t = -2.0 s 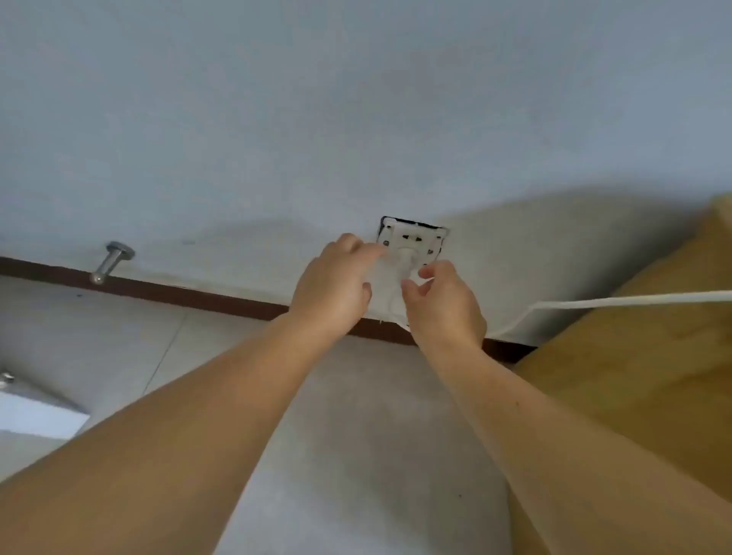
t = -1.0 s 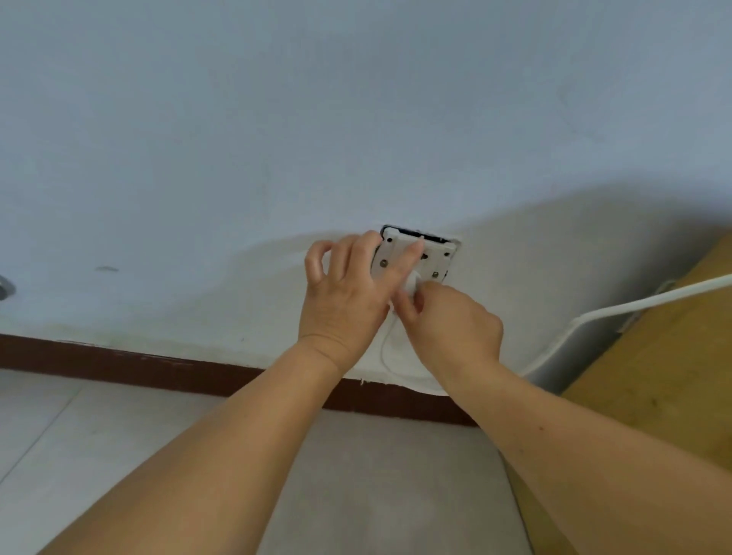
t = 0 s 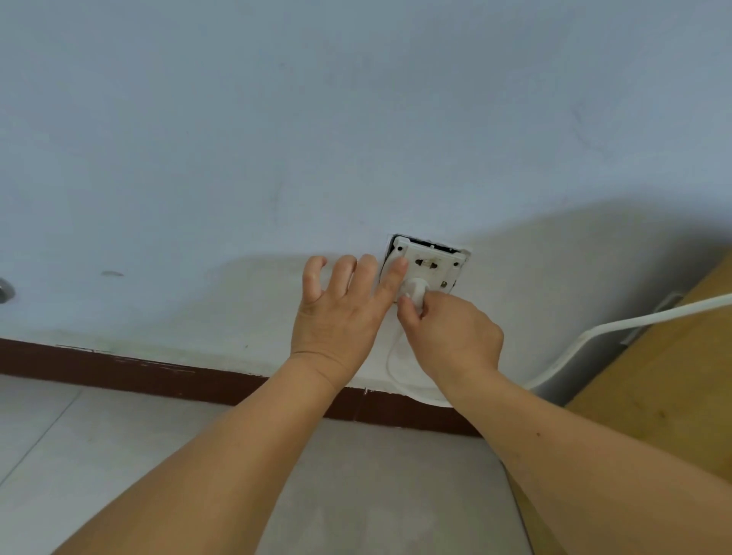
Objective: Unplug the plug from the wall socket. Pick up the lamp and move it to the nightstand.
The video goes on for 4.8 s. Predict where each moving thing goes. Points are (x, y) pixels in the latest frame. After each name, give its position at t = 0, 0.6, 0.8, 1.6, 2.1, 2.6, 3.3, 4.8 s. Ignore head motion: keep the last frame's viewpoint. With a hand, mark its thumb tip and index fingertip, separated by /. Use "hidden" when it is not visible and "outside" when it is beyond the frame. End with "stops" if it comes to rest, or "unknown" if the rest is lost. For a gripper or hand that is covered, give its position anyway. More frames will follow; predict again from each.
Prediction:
white power plug with cord: (414, 292) (415, 290) (415, 289) (416, 299) (459, 293) (635, 189) hidden hidden
left hand: (355, 283)/(385, 257) (347, 302)/(389, 260) (345, 310)/(391, 260) (351, 313)/(397, 260) (357, 328)/(388, 282) (590, 243)/(564, 233) unknown
right hand: (407, 287)/(418, 322) (409, 288)/(427, 330) (408, 288)/(427, 329) (411, 297)/(430, 342) (444, 300)/(460, 350) (597, 199)/(606, 291) unknown

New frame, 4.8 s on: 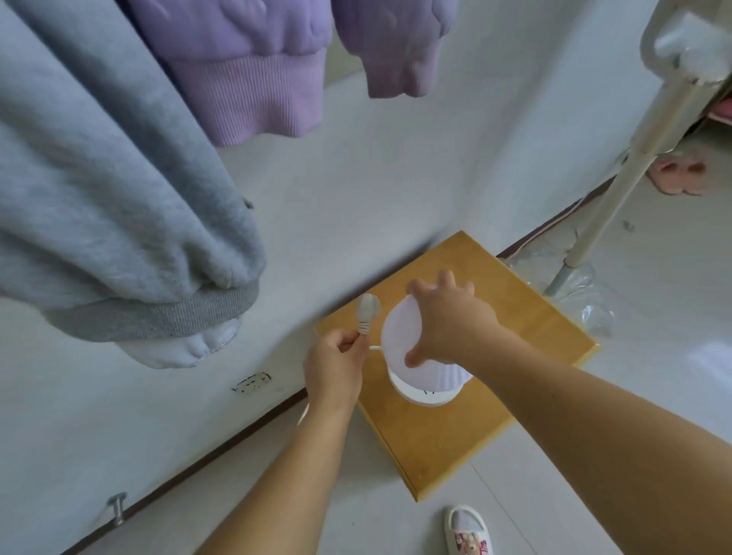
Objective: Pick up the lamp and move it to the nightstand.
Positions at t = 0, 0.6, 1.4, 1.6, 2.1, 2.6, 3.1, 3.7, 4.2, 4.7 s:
white power plug with cord: (367, 310) (490, 296) hidden hidden hidden hidden hidden hidden hidden hidden
white table lamp with pleated shade: (424, 347) (514, 361) outside hidden hidden hidden hidden hidden hidden hidden
left hand: (366, 333)/(366, 334) (483, 348)/(495, 352) unknown
right hand: (408, 364)/(409, 286) (548, 461)/(585, 316) unknown

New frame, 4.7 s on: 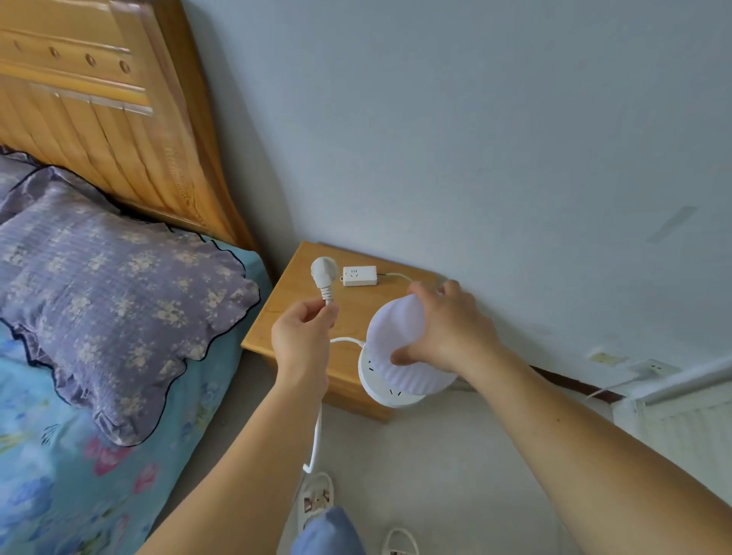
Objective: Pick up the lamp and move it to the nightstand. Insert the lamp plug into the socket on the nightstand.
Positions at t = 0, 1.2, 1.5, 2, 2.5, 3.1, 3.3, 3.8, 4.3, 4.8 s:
white power plug with cord: (324, 272) (322, 243) (323, 244) (336, 246) (338, 239) (347, 249) (351, 251) (356, 266) stops
white table lamp with pleated shade: (406, 350) (374, 317) (374, 316) stops
left hand: (333, 301)/(333, 298) (322, 257)/(321, 256) (326, 259)/(323, 257) (337, 261)/(334, 260) (339, 252)/(338, 251) (347, 266)/(346, 265) (350, 267)/(350, 265) (355, 280)/(357, 280) (355, 287)/(357, 288) (358, 290)/(360, 289)
right hand: (388, 357)/(409, 289) (356, 308)/(376, 274) (354, 307)/(373, 273) (341, 291)/(374, 267) (353, 239)/(357, 247) (347, 250)/(353, 263) (347, 254)/(357, 262) (356, 263)/(363, 276) stops

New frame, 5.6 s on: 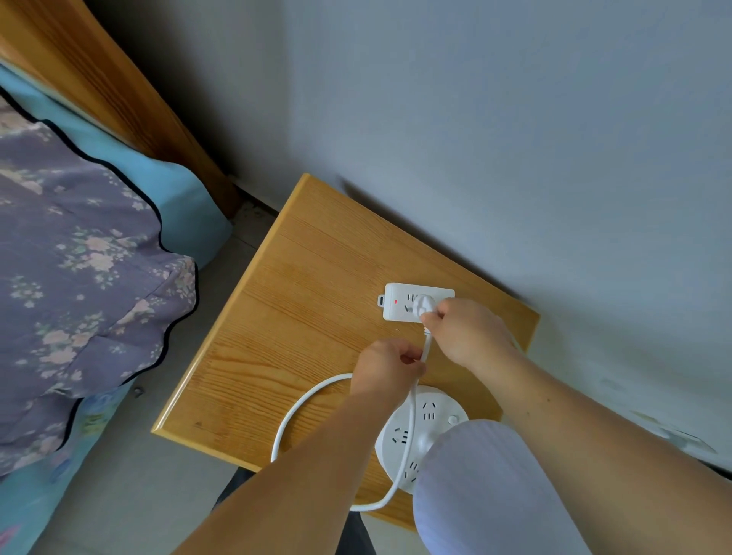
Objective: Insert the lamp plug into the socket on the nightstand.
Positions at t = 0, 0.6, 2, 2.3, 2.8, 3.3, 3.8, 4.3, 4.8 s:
white power plug with cord: (423, 306) (421, 303) (419, 302) (419, 304) (417, 307) (412, 306) (408, 306) (428, 320) hidden
small white power strip: (417, 304) (417, 304) (417, 304) (417, 304) (417, 304) (417, 303) (416, 303) (424, 310) (487, 368)
left hand: (422, 362)/(427, 357) (417, 359)/(423, 352) (417, 355)/(425, 354) (390, 328)/(393, 323) (385, 315)/(387, 276) (381, 317)/(384, 282) (384, 322)/(386, 283) (398, 341)/(409, 298) (478, 399)/(478, 346)
right hand: (427, 300)/(437, 323) (424, 299)/(434, 306) (426, 307)/(431, 304) (421, 306)/(430, 305) (420, 309)/(426, 312) (419, 314)/(426, 317) (418, 318)/(423, 313) (438, 298)/(457, 314) (548, 388)/(545, 411)

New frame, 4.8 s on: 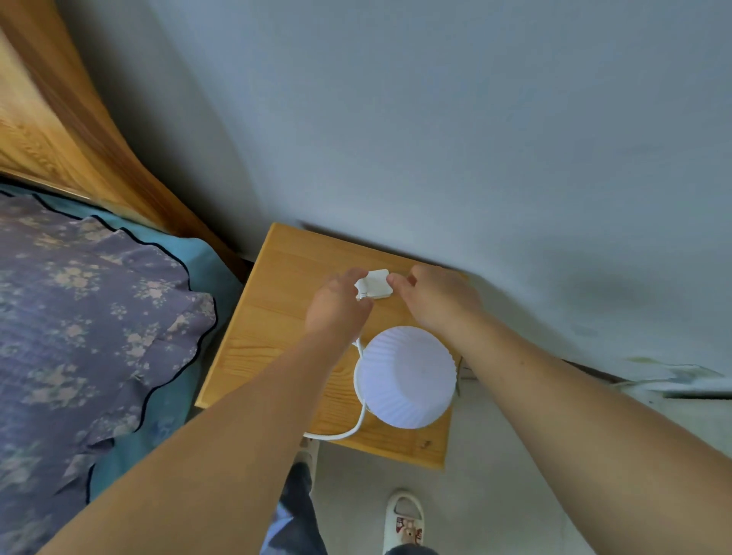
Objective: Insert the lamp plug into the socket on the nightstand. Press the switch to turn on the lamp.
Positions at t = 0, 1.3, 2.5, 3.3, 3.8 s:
small white power strip: (379, 284) (376, 326) hidden hidden hidden
left hand: (366, 294)/(364, 268) (396, 444)/(370, 417) (359, 393)/(358, 384) (361, 393)/(356, 373) (360, 392)/(359, 373)
right hand: (392, 269)/(408, 291) (440, 426)/(434, 412) (416, 354)/(404, 340) (407, 350)/(400, 345) (405, 350)/(403, 347)

